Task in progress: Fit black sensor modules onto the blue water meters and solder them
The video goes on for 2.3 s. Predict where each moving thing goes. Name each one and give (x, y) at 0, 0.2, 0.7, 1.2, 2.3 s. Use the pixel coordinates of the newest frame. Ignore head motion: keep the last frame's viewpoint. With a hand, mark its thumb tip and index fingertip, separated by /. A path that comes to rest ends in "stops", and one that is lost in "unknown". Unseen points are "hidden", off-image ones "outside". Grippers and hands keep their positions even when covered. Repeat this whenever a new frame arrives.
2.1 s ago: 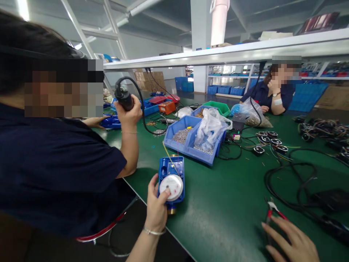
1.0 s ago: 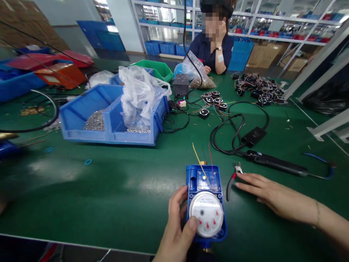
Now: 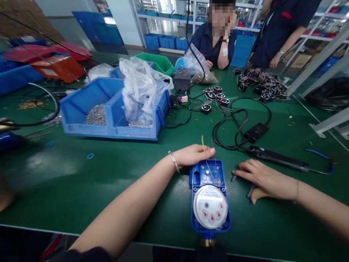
blue water meter: (209, 196) (209, 196) (209, 196) (204, 182) (207, 185)
red and grey cutting pliers: (240, 179) (243, 180) (246, 156) (204, 152) (206, 156)
left hand: (217, 154)/(214, 159) (226, 163)/(223, 164) (230, 240)/(234, 220) (227, 215)/(231, 213) (230, 222)/(230, 214)
right hand: (249, 202)/(233, 173) (245, 196)/(239, 172) (263, 147)/(258, 131) (213, 152)/(213, 133) (211, 156)/(219, 139)

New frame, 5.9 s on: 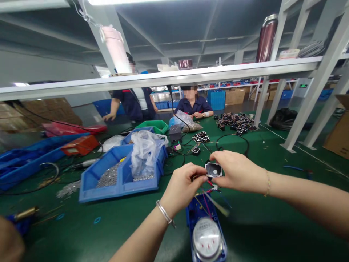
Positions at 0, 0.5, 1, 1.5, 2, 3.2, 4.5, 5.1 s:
blue water meter: (205, 227) (205, 227) (205, 227) (205, 227) (208, 231) (216, 234) (215, 229) (216, 229)
black sensor module with wires: (213, 170) (210, 173) (218, 181) (213, 183) (201, 186) (203, 192) (197, 208) (197, 209)
left hand: (206, 178)/(209, 173) (189, 181)/(196, 178) (198, 195)/(204, 193) (190, 208)/(193, 208) (191, 214)/(193, 211) (198, 224)/(202, 217) (195, 237)/(206, 233) (196, 239)/(207, 233)
right hand: (216, 177)/(212, 164) (212, 182)/(208, 169) (222, 188)/(218, 176) (218, 192)/(214, 177) (210, 194)/(203, 180) (216, 204)/(209, 186) (215, 218)/(207, 202) (216, 220)/(207, 203)

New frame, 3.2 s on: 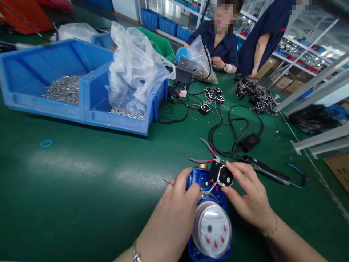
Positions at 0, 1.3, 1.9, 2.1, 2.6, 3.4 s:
black sensor module with wires: (221, 175) (210, 187) stops
left hand: (191, 199)/(199, 194) (187, 220)/(199, 212) (188, 221)/(200, 213) (188, 223)/(201, 212) (194, 226)/(202, 213) (193, 218)/(200, 211)
right hand: (226, 188)/(227, 166) (216, 201)/(211, 179) (216, 203)/(210, 180) (216, 203)/(210, 179) (216, 202)/(212, 180) (217, 199)/(212, 177)

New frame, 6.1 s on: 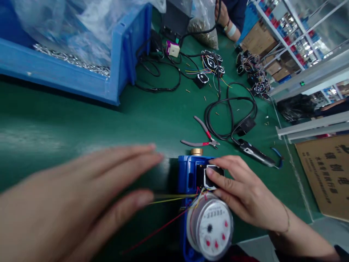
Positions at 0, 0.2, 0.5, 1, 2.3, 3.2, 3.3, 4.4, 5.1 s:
red and grey cutting pliers: (206, 139) (206, 139) (206, 139) (206, 139) (206, 139) (188, 141) (188, 141) (236, 160) (234, 165)
black sensor module with wires: (210, 177) (217, 178) (218, 175) (216, 174) (224, 170) (116, 50) (101, 33) (167, 124) (167, 124)
right hand: (220, 193)/(209, 173) (222, 194)/(215, 172) (224, 190)/(228, 170) (221, 191)/(233, 172) (226, 187)/(245, 171) (188, 147)/(194, 116) (189, 147)/(193, 116) (260, 167)/(277, 128) (252, 187)/(276, 135)

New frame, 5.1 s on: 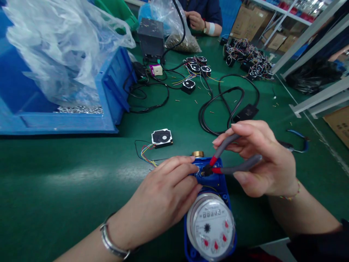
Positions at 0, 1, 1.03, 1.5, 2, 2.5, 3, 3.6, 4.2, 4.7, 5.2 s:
blue water meter: (210, 208) (209, 208) (208, 208) (208, 212) (207, 210) (206, 204) (205, 204) (205, 204) (198, 218) (174, 237) (198, 229)
red and grey cutting pliers: (219, 164) (250, 138) (244, 133) (227, 155) (226, 150) (243, 159) (215, 165) (222, 159) (222, 166) stops
black sensor module with wires: (162, 138) (162, 138) (162, 138) (162, 138) (162, 138) (162, 138) (162, 138) (162, 138) (162, 138) (182, 157) (208, 171)
left hand: (200, 188)/(199, 186) (198, 200)/(199, 195) (194, 201)/(198, 197) (173, 217)/(196, 207) (186, 214)/(195, 216) (183, 227)/(194, 208) (183, 224)/(194, 210) (183, 225)/(194, 210) (184, 233)/(191, 226) (151, 192)/(105, 164) (196, 236)/(201, 227)
right hand: (229, 185)/(235, 128) (245, 146)/(253, 99) (238, 149)/(241, 109) (222, 157)/(213, 135) (217, 160)/(218, 136) (274, 153)/(276, 113) (229, 176)/(234, 130) (254, 167)/(263, 115) (179, 146)/(168, 120) (178, 179)/(160, 149) (212, 189)/(196, 167)

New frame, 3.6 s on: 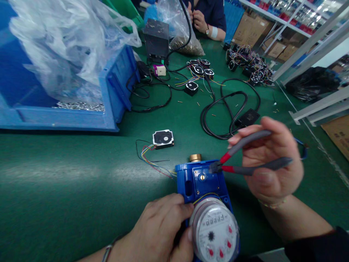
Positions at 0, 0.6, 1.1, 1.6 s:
blue water meter: (208, 209) (201, 225) (177, 244) (202, 236)
red and grey cutting pliers: (230, 163) (226, 170) stops
black sensor module with wires: (163, 138) (163, 138) (185, 159) (211, 175)
left hand: (184, 230)/(197, 215) (186, 240)/(193, 232) (154, 194)/(109, 163) (199, 243)/(204, 233)
right hand: (265, 173)/(275, 119) (182, 147)/(172, 120) (183, 181)/(166, 150) (216, 193)/(201, 169)

